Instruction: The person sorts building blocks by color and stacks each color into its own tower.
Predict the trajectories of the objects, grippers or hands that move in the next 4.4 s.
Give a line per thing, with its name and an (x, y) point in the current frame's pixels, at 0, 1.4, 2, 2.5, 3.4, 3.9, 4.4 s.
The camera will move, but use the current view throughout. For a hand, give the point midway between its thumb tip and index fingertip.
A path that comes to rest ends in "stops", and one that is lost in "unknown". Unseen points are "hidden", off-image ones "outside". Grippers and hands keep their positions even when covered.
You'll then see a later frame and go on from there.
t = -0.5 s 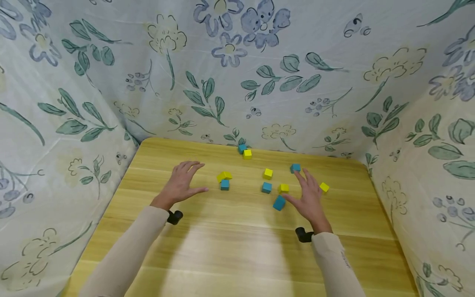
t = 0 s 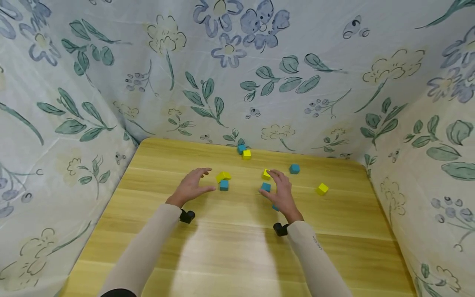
blue cube: (224, 185) (219, 186) (214, 189) stops
left hand: (217, 180) (221, 187) (216, 191) stops
right hand: (266, 181) (225, 188) (220, 191) (221, 192) (265, 184) (273, 185) (271, 189)

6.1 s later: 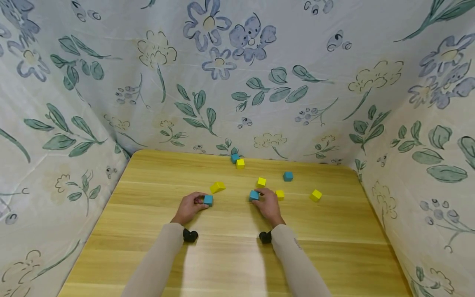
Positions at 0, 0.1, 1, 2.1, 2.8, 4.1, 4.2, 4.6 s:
blue cube: (254, 196) (251, 195) (223, 201) (217, 201) stops
right hand: (257, 196) (254, 196) (226, 202) (219, 202) (219, 202) (271, 182) (278, 180) (293, 177)

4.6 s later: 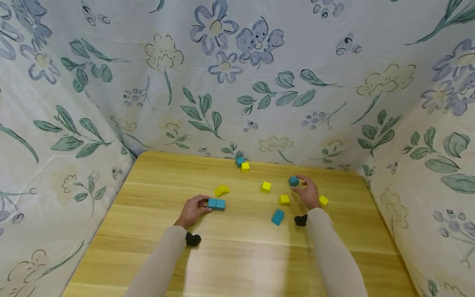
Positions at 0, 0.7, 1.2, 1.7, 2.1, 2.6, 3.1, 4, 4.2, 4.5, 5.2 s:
blue cube: (294, 181) (293, 182) (294, 183) (294, 184) (293, 183) (289, 185) (278, 188) (236, 195) (229, 195) (220, 198) (213, 200)
right hand: (299, 182) (299, 181) (298, 184) (299, 184) (298, 183) (294, 185) (282, 189) (240, 196) (232, 195) (224, 197) (217, 201)

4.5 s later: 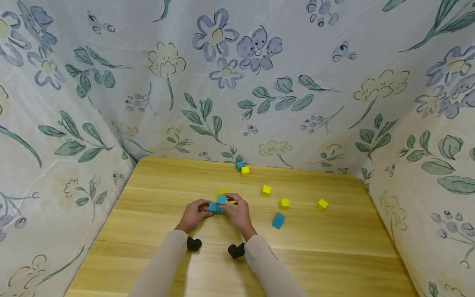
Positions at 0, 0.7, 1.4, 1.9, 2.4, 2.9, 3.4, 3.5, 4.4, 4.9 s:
blue cube: (221, 200) (214, 203) stops
right hand: (225, 200) (217, 204) (216, 205) (216, 205) (216, 204) (216, 204) (218, 203) (222, 201) (245, 168) (243, 165)

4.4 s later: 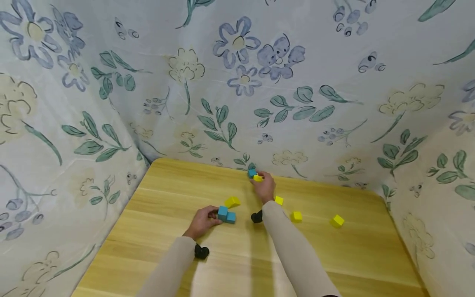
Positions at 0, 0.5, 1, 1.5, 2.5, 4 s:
blue cube: (252, 173) (251, 172) (252, 172) (252, 170) (254, 187) (234, 211)
right hand: (258, 176) (256, 173) (256, 174) (257, 172) (259, 188) (239, 211)

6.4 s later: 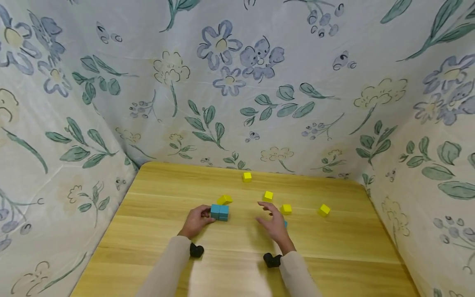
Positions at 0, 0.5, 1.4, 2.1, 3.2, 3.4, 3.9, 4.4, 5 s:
blue triangular block: (286, 224) (286, 224) (281, 227) (281, 228) (277, 225) (274, 222) (257, 213) (238, 206) (225, 206)
right hand: (261, 211) (286, 217) (288, 226) (286, 228) (283, 226) (279, 223) (263, 213) (243, 206) (229, 205)

